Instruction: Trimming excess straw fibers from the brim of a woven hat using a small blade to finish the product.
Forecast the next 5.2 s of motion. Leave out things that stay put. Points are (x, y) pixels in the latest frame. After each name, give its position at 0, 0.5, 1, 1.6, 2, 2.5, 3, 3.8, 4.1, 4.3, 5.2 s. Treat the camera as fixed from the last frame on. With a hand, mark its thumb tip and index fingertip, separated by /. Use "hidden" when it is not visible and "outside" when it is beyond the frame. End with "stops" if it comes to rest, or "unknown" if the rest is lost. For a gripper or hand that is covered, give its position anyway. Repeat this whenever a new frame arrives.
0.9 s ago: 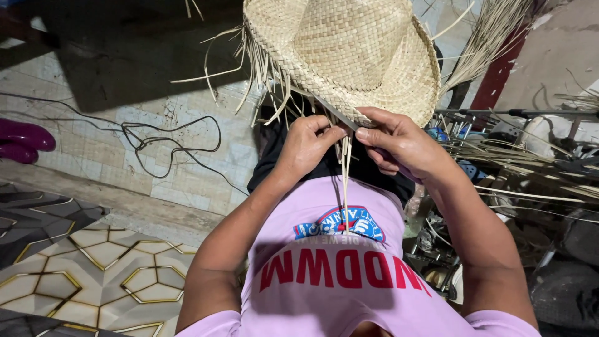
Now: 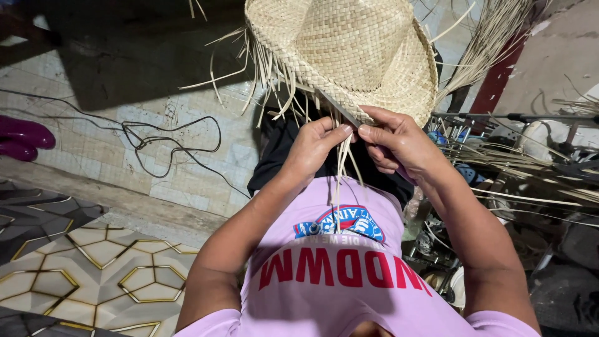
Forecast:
woven straw hat: (344, 51) (342, 51) (341, 50) (340, 44) (345, 48) (356, 45) (349, 52) (342, 52) (341, 53) (345, 53) (347, 52)
small knife with purple handle: (358, 125) (361, 125) (357, 127) (360, 124) (381, 143) (374, 132) (393, 143) (368, 130) (392, 148) (391, 145) (367, 124)
bunch of straw trimmings: (342, 164) (340, 163) (337, 162) (332, 155) (221, 71) hidden hidden hidden hidden hidden hidden
bunch of straw trimmings: hidden hidden hidden hidden hidden hidden hidden (346, 142) (349, 143) (353, 146) (343, 159)
left hand: (348, 128)/(350, 130) (326, 124)/(331, 120) (345, 130)/(342, 137) (333, 121)/(342, 123) (177, 8)/(189, 15) outside outside (332, 109)/(340, 118) (347, 115)/(348, 116) (352, 118)/(351, 118) (358, 124)/(356, 131)
right hand: (365, 129)/(356, 106) (366, 128)/(356, 105) (363, 129)/(352, 106) (369, 124)/(359, 102) (371, 126)/(361, 105) (376, 138)/(361, 117) (384, 132)/(366, 115) (375, 134)/(361, 112) (382, 131)/(366, 111) (379, 128)/(363, 106) (372, 126)/(357, 105)

